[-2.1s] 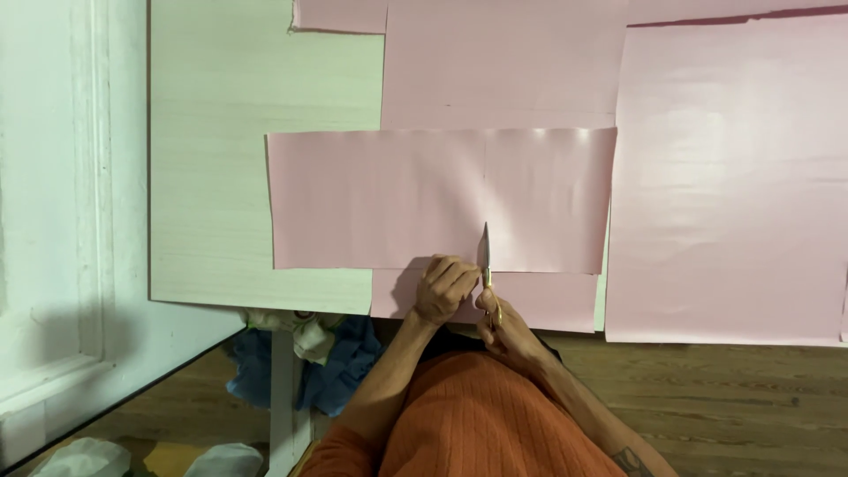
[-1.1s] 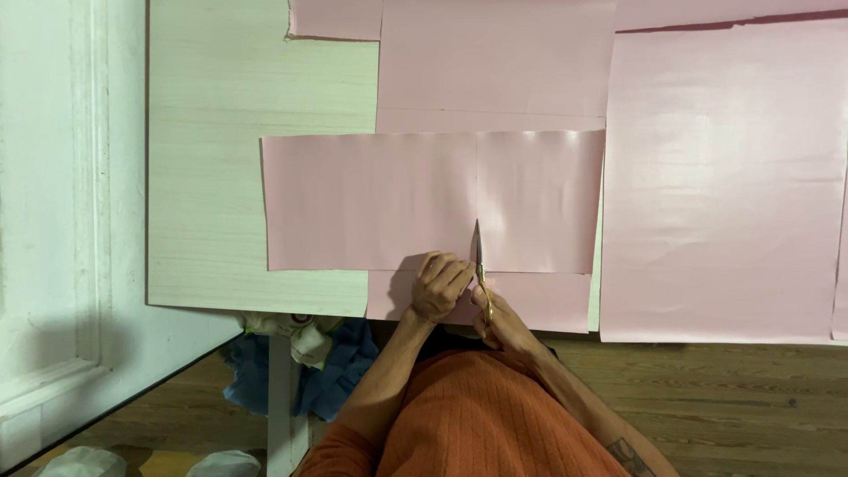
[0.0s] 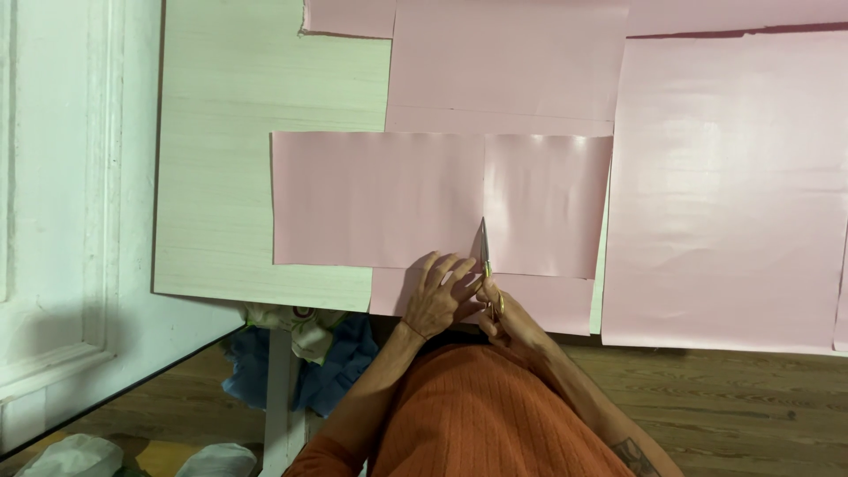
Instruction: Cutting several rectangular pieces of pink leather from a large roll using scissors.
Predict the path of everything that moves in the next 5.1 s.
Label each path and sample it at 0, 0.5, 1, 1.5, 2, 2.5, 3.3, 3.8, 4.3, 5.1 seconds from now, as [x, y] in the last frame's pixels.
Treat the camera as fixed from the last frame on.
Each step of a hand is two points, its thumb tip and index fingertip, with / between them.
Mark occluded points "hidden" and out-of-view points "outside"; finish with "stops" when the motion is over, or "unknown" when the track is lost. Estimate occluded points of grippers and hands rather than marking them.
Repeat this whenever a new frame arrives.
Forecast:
gold-handled scissors: [488, 269] [482, 273] [484, 272] [486, 273] [486, 272] [488, 275] [486, 274] [489, 269] [488, 259] [489, 236]
right hand: [493, 276]/[471, 302] [483, 283]/[464, 304] [480, 288]/[467, 307] [491, 282]/[475, 307] [497, 283]/[469, 292] [510, 280]/[476, 296] [477, 293]/[467, 307] [484, 285]/[475, 307] [485, 278]/[470, 277] [489, 250]/[478, 274]

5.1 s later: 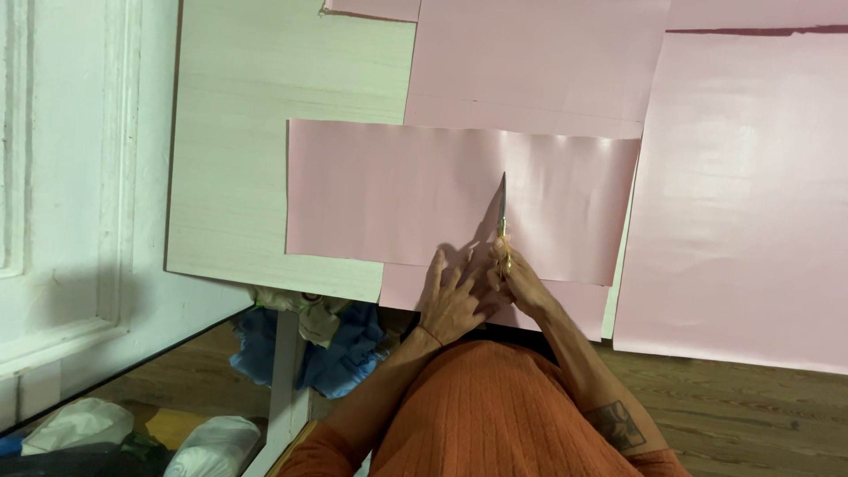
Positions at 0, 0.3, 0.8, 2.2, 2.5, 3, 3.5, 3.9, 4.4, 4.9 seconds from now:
gold-handled scissors: [504, 225] [503, 219] [505, 205] [567, 156] [690, 212] [655, 213] [695, 184] [674, 229] [705, 230] [685, 222]
wavy-edged pink leather piece: [457, 199] [458, 199] [457, 197] [392, 199] [398, 196] [300, 190] [333, 224] stops
small pink leather offcut: hidden hidden hidden [572, 213] [572, 213] [564, 216] [543, 177] outside outside outside
left hand: [495, 310]/[488, 282] [491, 313]/[472, 302] [491, 313]/[484, 288] [490, 306]/[491, 268] [360, 235]/[364, 217] [334, 239]/[309, 222] [469, 181]/[477, 127] outside outside [470, 196]/[468, 169]
right hand: [504, 239]/[490, 264] [504, 230]/[490, 249] [504, 217]/[490, 230] [562, 171]/[543, 197] [630, 218]/[670, 218] [607, 230]/[639, 224] [584, 219]/[627, 192] [640, 222]/[619, 232] [669, 236]/[652, 241] [682, 228]/[643, 242]

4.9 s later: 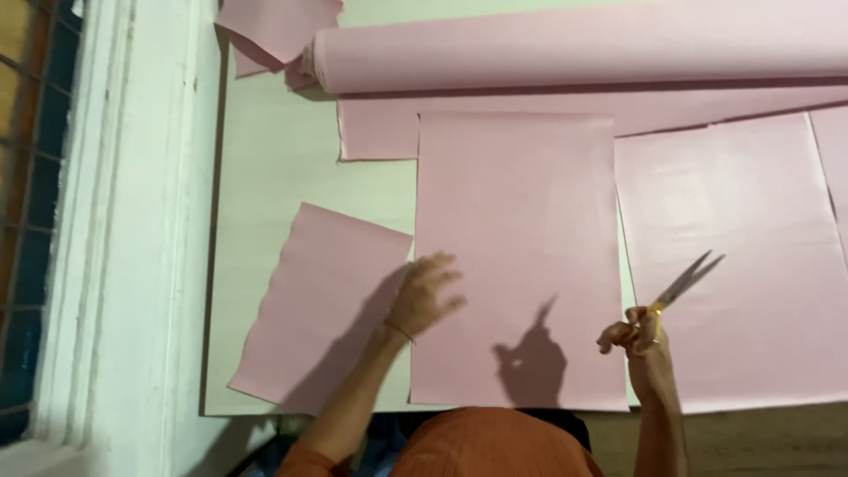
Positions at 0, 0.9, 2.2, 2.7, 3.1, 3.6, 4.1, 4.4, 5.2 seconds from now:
gold-handled scissors: [660, 305] [602, 375] [723, 354] [590, 343] [542, 404] [538, 399] [528, 394] stops
pink leather sheet: [517, 252] [491, 275] [560, 292] [573, 281] [576, 276] [571, 263] [569, 254] [571, 254] [578, 259]
left hand: [465, 301]/[460, 277] [452, 364]/[443, 318] [554, 380]/[542, 334] [466, 339]/[441, 305] [468, 336]/[446, 303] [521, 380]/[516, 372] [522, 374]/[518, 367] stops
right hand: [658, 311]/[629, 326] [601, 406]/[620, 403] [720, 361]/[690, 370] [576, 372]/[584, 384] [559, 418]/[567, 439] [540, 422]/[540, 444] [528, 418]/[527, 438] stops

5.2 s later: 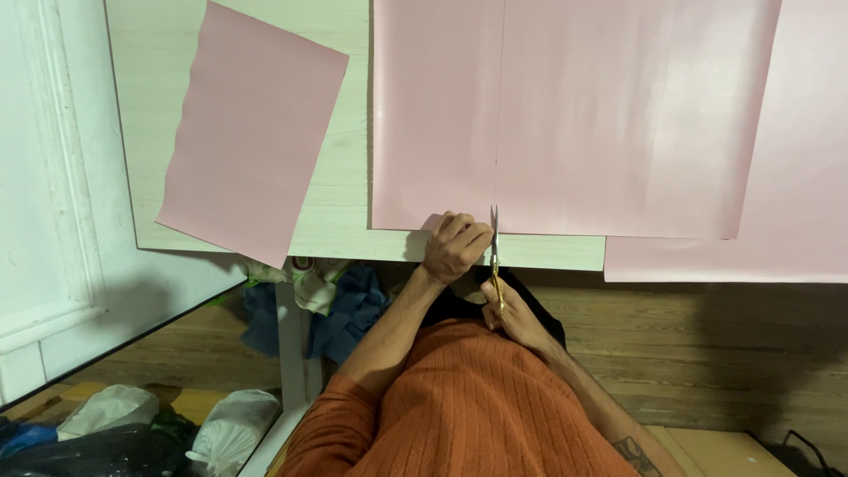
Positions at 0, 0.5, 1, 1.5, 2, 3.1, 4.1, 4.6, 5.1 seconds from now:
gold-handled scissors: [496, 261] [493, 256] [494, 246] [495, 235] [493, 224] [484, 209] [478, 199] [479, 186] [477, 162]
pink leather sheet: [567, 103] [562, 105] [560, 104] [555, 97] [547, 107] [532, 104] [532, 107] [536, 109] [540, 115]
left hand: [491, 235]/[487, 232] [488, 242]/[484, 240] [490, 246]/[484, 244] [487, 244]/[480, 244] [485, 249]/[470, 259] [476, 248]/[477, 224] [483, 268]/[481, 225] [487, 272]/[473, 233] [481, 275]/[469, 254]
right hand: [486, 286]/[486, 300] [485, 282]/[488, 298] [488, 269]/[487, 289] [491, 257]/[482, 274] [492, 243]/[479, 261] [487, 223]/[464, 241] [476, 215]/[463, 234] [477, 200]/[470, 222] [475, 174]/[471, 200]

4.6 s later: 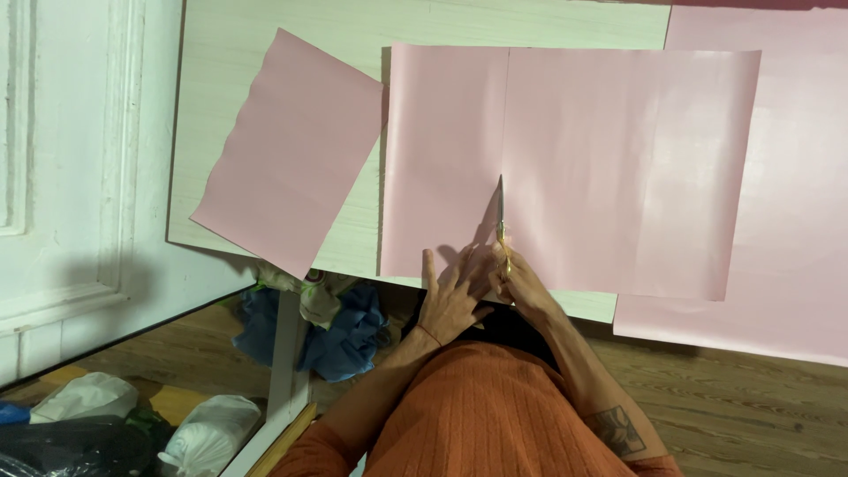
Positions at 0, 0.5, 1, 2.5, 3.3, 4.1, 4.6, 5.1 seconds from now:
gold-handled scissors: [502, 232] [505, 210] [507, 188] [515, 96] [637, 220] [789, 390] outside outside
pink leather sheet: [564, 168] [567, 173] [572, 175] [575, 177] [621, 183] [609, 213] [583, 243] [628, 244]
narrow pink leather rectangle: hidden hidden hidden hidden [363, 133] [377, 168] stops
large pink leather sheet: [788, 186] [788, 186] [788, 186] [788, 186] [788, 186] [759, 249] [797, 148] [716, 26]
left hand: [500, 314]/[490, 275] [492, 315]/[482, 293] [489, 321]/[490, 292] [495, 320]/[492, 293] [438, 281]/[421, 227] [475, 295]/[489, 261] [513, 326]/[493, 308] [564, 299]/[579, 265]
right hand: [500, 245]/[489, 264] [502, 222]/[493, 245] [503, 197]/[496, 221] [509, 98]/[514, 133] [607, 229]/[603, 237] [748, 372]/[763, 386] [747, 198]/[770, 207] outside

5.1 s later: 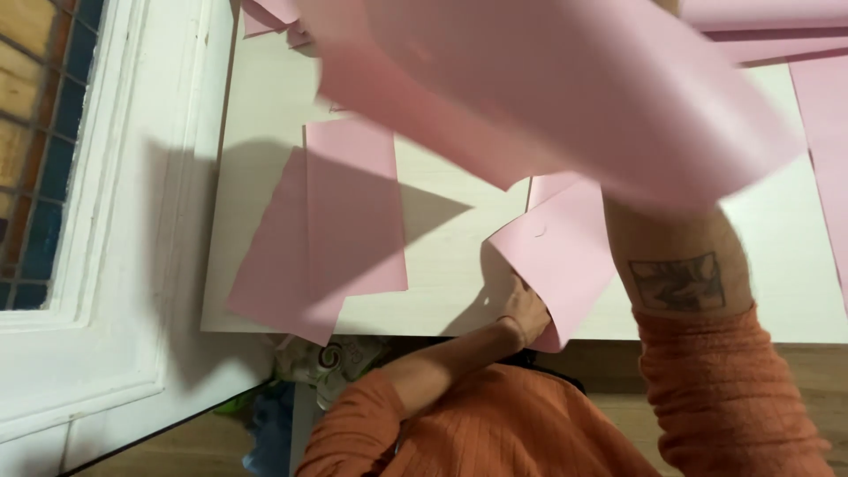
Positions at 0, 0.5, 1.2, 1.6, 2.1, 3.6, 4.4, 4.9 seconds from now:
gold-handled scissors: [671, 92] [597, 107] [650, 218] [708, 219] [493, 350] [482, 331] [480, 322] [480, 317]
pink leather sheet: [559, 252] [646, 254] [675, 225] stops
large pink leather sheet: [563, 86] [481, 200] [520, 224] [523, 214] [522, 204] [523, 195] stops
left hand: [539, 326]/[546, 293] [603, 348]/[632, 295] [467, 307]/[461, 270] [454, 312]/[451, 284] [463, 307]/[458, 298] [476, 300]/[471, 301] stops
right hand: [513, 52]/[540, 51] [551, 142]/[574, 139] [632, 241]/[644, 240] [668, 229]/[661, 244] [497, 360]/[499, 387] [479, 349]/[476, 369] [476, 340]/[479, 359] [476, 334]/[479, 354]

